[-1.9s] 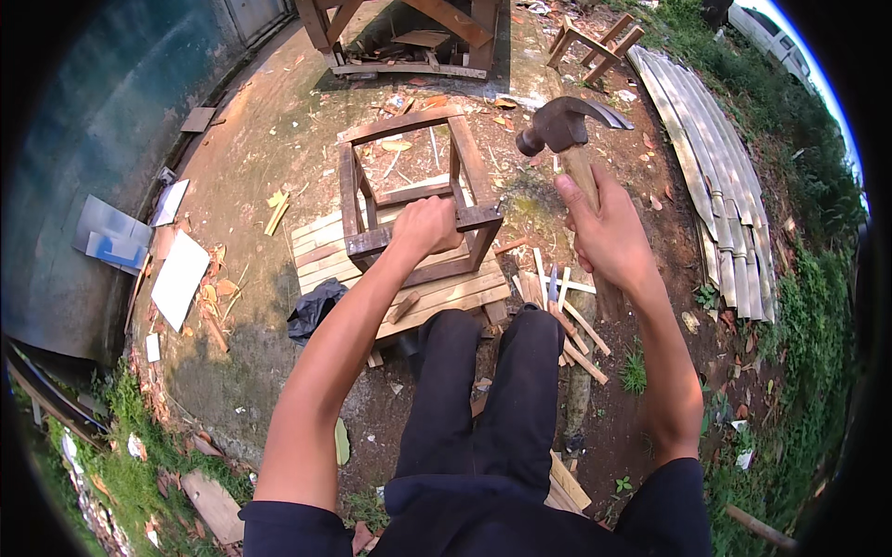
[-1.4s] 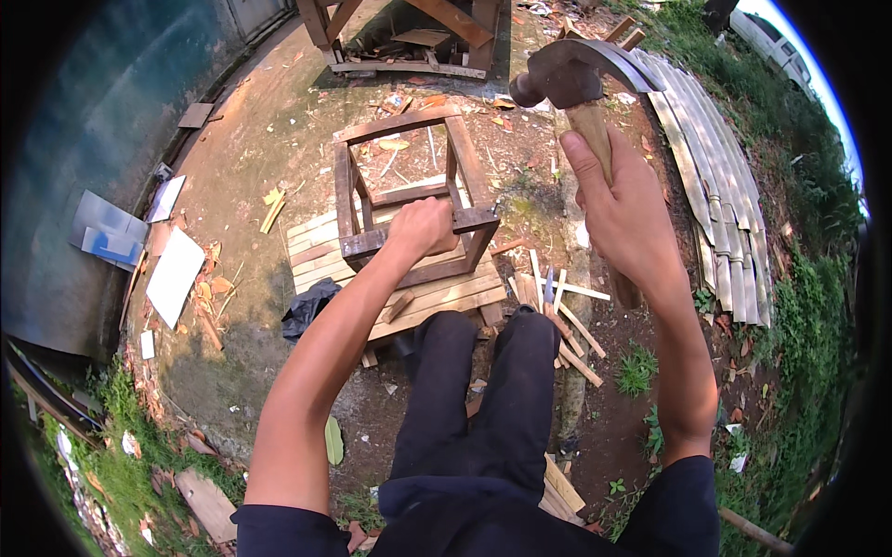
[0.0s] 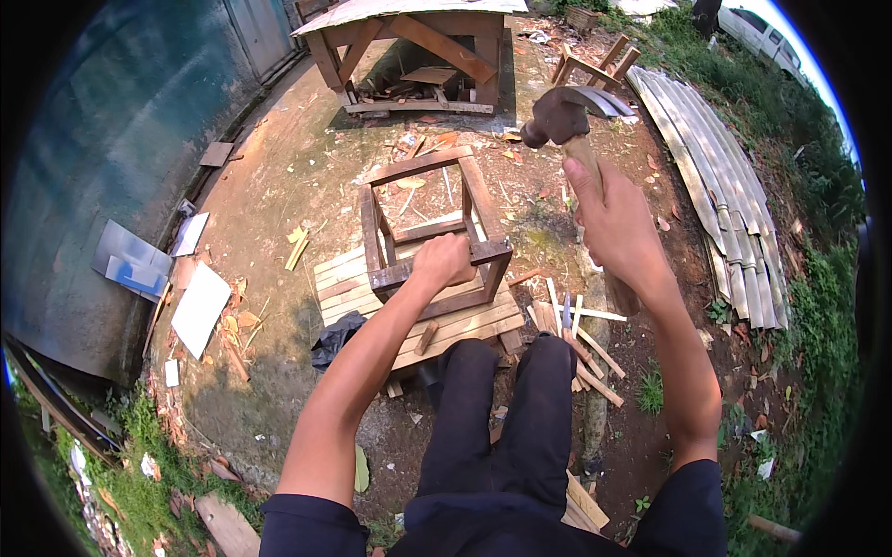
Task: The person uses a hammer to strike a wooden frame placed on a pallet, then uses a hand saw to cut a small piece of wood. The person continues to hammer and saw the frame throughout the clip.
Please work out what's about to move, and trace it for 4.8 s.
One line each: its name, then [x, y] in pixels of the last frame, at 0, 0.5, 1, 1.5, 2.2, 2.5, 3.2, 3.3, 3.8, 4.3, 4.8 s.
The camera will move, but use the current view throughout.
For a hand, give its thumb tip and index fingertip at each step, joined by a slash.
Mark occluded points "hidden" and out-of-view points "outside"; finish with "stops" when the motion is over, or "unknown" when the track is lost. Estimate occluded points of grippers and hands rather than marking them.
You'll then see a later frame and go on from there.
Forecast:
dark wooden stool frame: [432, 230] [432, 231] [432, 229] [431, 232] [432, 230] [429, 229] [410, 231] [411, 231] [419, 221] [452, 225] [473, 291]
claw hammer with wooden handle: [578, 150] [547, 160] [569, 171] [550, 162] [568, 210] [546, 259] [547, 354] [548, 355] [553, 354] [566, 355] [575, 370]
left hand: [465, 269]/[454, 260] [466, 269]/[453, 260] [466, 265]/[454, 258] [465, 269]/[454, 259] [463, 268]/[452, 259] [469, 266]/[457, 251] [496, 237]/[481, 249] [494, 237]/[478, 249] [386, 136]/[385, 161] [388, 215]/[391, 244] [394, 360]/[409, 369]
right hand: [575, 175]/[586, 192] [545, 182]/[560, 205] [565, 184]/[577, 204] [548, 173]/[559, 199] [543, 198]/[555, 217] [542, 260]/[543, 289] [535, 349]/[535, 366] [537, 348]/[536, 366] [541, 348]/[540, 367] [547, 358]/[553, 365] [564, 362]/[567, 366]

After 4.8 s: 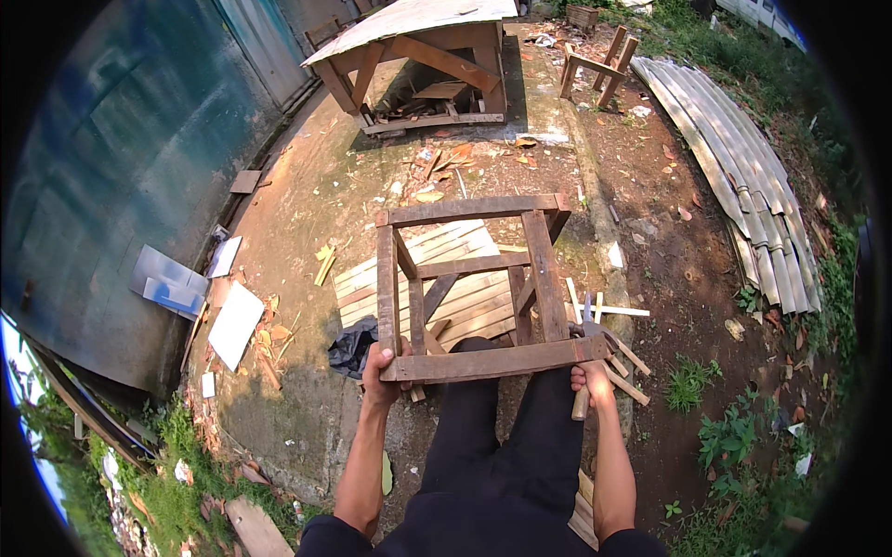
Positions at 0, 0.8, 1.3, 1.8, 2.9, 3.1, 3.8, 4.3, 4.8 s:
dark wooden stool frame: [477, 290] [476, 284] [471, 270] [466, 269] [414, 233] stops
claw hammer with wooden handle: [587, 365] [589, 355] [568, 342] [554, 297] [566, 334] [567, 334] [559, 328] [532, 308] [531, 308]
small brown wood block: [438, 330] [438, 330] [438, 330] [438, 330] [438, 330] [438, 330] [438, 327] [458, 255] [449, 240]
left hand: [386, 348]/[404, 359] [385, 223]/[398, 247] [407, 237]/[396, 239] [370, 195]/[405, 213] [428, 254]/[429, 228] [433, 262]/[426, 239] [441, 340]/[429, 329] [473, 259]/[465, 256] [462, 245]/[452, 239]
right hand: [575, 357]/[579, 361] [578, 353]/[586, 363] [556, 347]/[557, 356] [526, 306]/[536, 302] [544, 341]/[549, 345] [552, 337]/[556, 343] [545, 330]/[548, 338] [516, 310]/[519, 315] [512, 308]/[514, 318]

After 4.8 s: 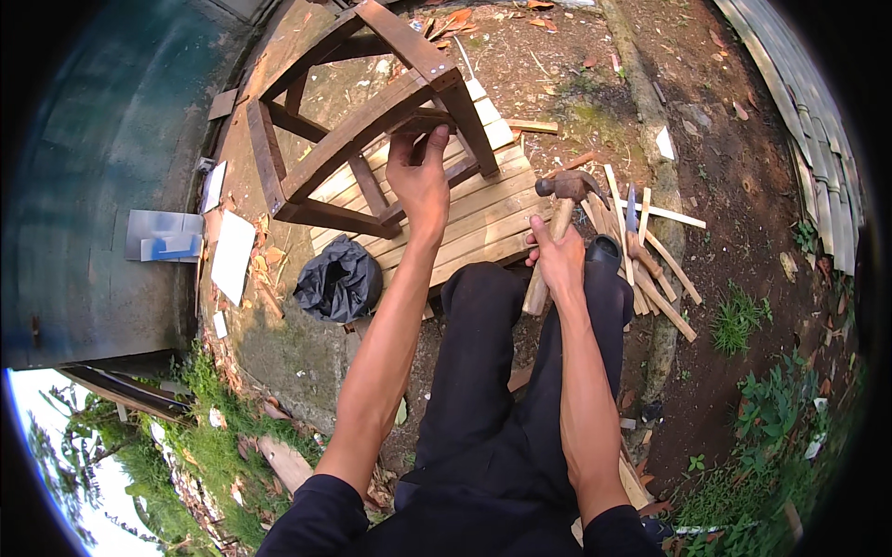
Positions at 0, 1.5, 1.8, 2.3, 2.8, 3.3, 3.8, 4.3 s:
dark wooden stool frame: [365, 128] [365, 128] [365, 128] [365, 128] [365, 128] [365, 128] [378, 127] [409, 170]
claw hammer with wooden handle: [560, 220] [582, 235] [672, 246] [678, 298] [654, 303] stops
small brown wood block: [422, 123] [461, 244] [544, 250] [570, 233] [567, 240] [456, 208] [382, 117] [466, 181]
hand saw with wooden handle: [631, 231] [631, 231] [631, 231] [631, 231] [631, 231] [646, 216] [732, 236] [662, 402]
left hand: [442, 127]/[428, 119] [459, 254]/[464, 237] [547, 264]/[536, 248] [582, 231]/[581, 239] [575, 252]/[562, 225] [497, 207]/[465, 187] [413, 143]/[372, 124] [498, 207]/[444, 184]
right hand: [532, 215]/[535, 227] [558, 233]/[561, 249] [654, 242]/[653, 249] [669, 318]/[678, 313] [640, 276]/[643, 260] [648, 251]/[656, 243] [699, 300]/[700, 287] [613, 387]/[616, 367]

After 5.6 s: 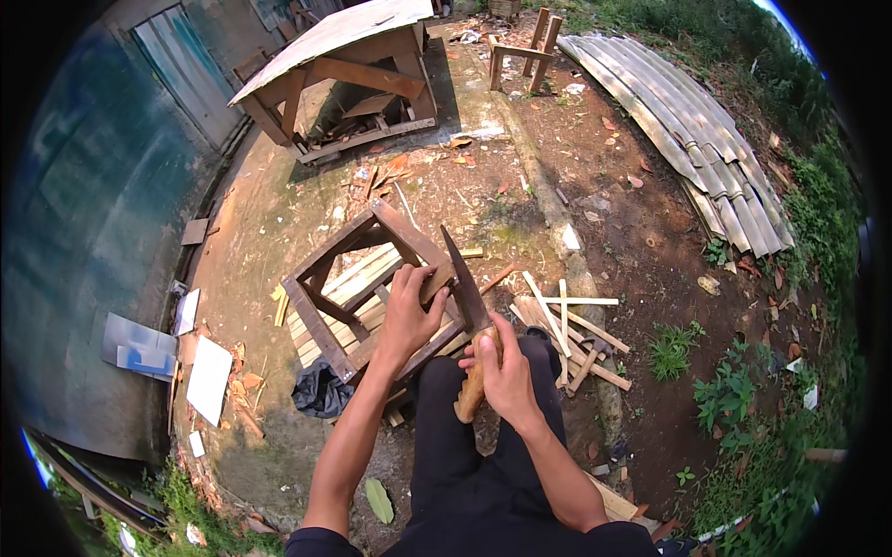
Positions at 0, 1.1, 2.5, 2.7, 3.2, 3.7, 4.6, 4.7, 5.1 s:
small brown wood block: [436, 281] [424, 273] [426, 263] [424, 264] [422, 262] [420, 265] stops
hand saw with wooden handle: [478, 323] [486, 319] [476, 329] [477, 336] [481, 329] [471, 307] [476, 322] [466, 290] [467, 293]
left hand: [445, 291]/[433, 271] [435, 280]/[424, 262] [448, 266]/[419, 258] [448, 266]/[418, 260] [444, 265]/[418, 260] stops
right hand: [484, 338]/[487, 314] [487, 334]/[489, 304] [481, 369]/[487, 329] [479, 381]/[486, 342] [479, 378]/[486, 337] [478, 379]/[485, 339] [469, 374]/[477, 333] [466, 367]/[474, 327] [465, 361]/[474, 321]

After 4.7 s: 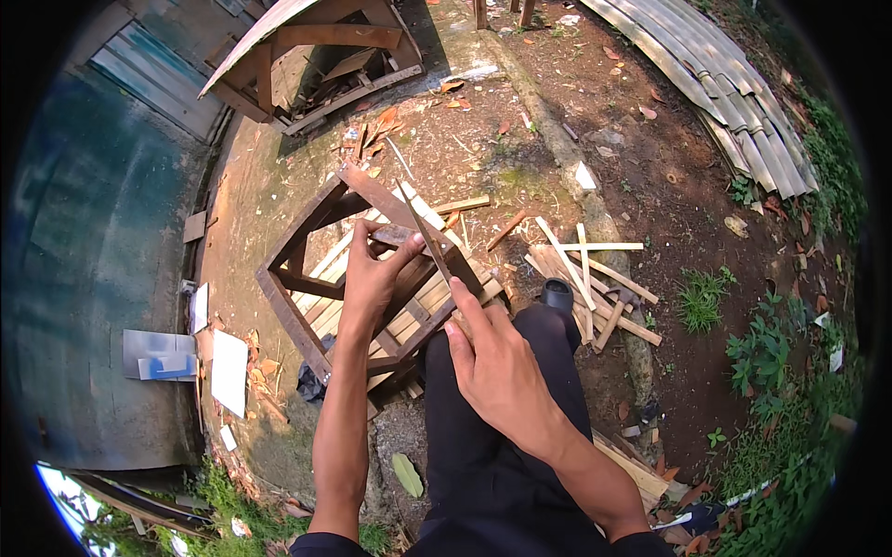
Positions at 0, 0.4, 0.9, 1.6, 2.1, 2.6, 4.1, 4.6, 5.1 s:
hand saw with wooden handle: [446, 276] [446, 278] [481, 342] [494, 293] [456, 311] [466, 327] [442, 268] [478, 337] [450, 275]
right hand: [463, 364]/[469, 313] [461, 357]/[468, 305] [475, 383]/[480, 332] [496, 336]/[499, 297] [464, 376]/[471, 327] [472, 388]/[479, 335] [459, 350]/[464, 300] [471, 365]/[479, 321] [460, 344]/[468, 299]

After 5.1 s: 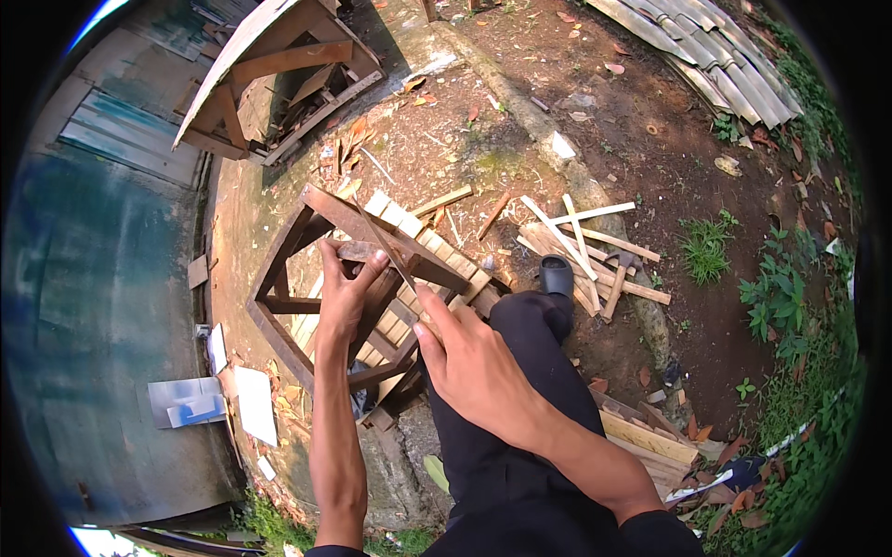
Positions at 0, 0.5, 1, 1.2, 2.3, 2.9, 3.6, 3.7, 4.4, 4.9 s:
small brown wood block: [360, 252] [358, 250] [370, 253] [356, 287] [333, 365] [328, 371] [341, 368] stops
hand saw with wooden handle: [410, 281] [431, 301] [451, 308] [424, 349] [387, 404] [375, 412] [380, 417] [389, 424] [397, 442] [368, 418]
left hand: [384, 248]/[354, 246] [382, 246]/[351, 243] [362, 245]/[354, 249] [335, 251]/[336, 259] [299, 350]/[304, 357] [278, 363]/[308, 351] [301, 359]/[315, 353] [301, 359]/[315, 355] [297, 362]/[317, 370] [295, 361]/[312, 363]
right hand: [431, 348]/[433, 301] [441, 353]/[444, 310] [460, 345]/[469, 321] [435, 382]/[446, 361] [392, 433]/[407, 425] [379, 440]/[393, 429] [391, 449]/[402, 435] [395, 451]/[407, 443] [403, 466]/[407, 446] [386, 450]/[394, 441]

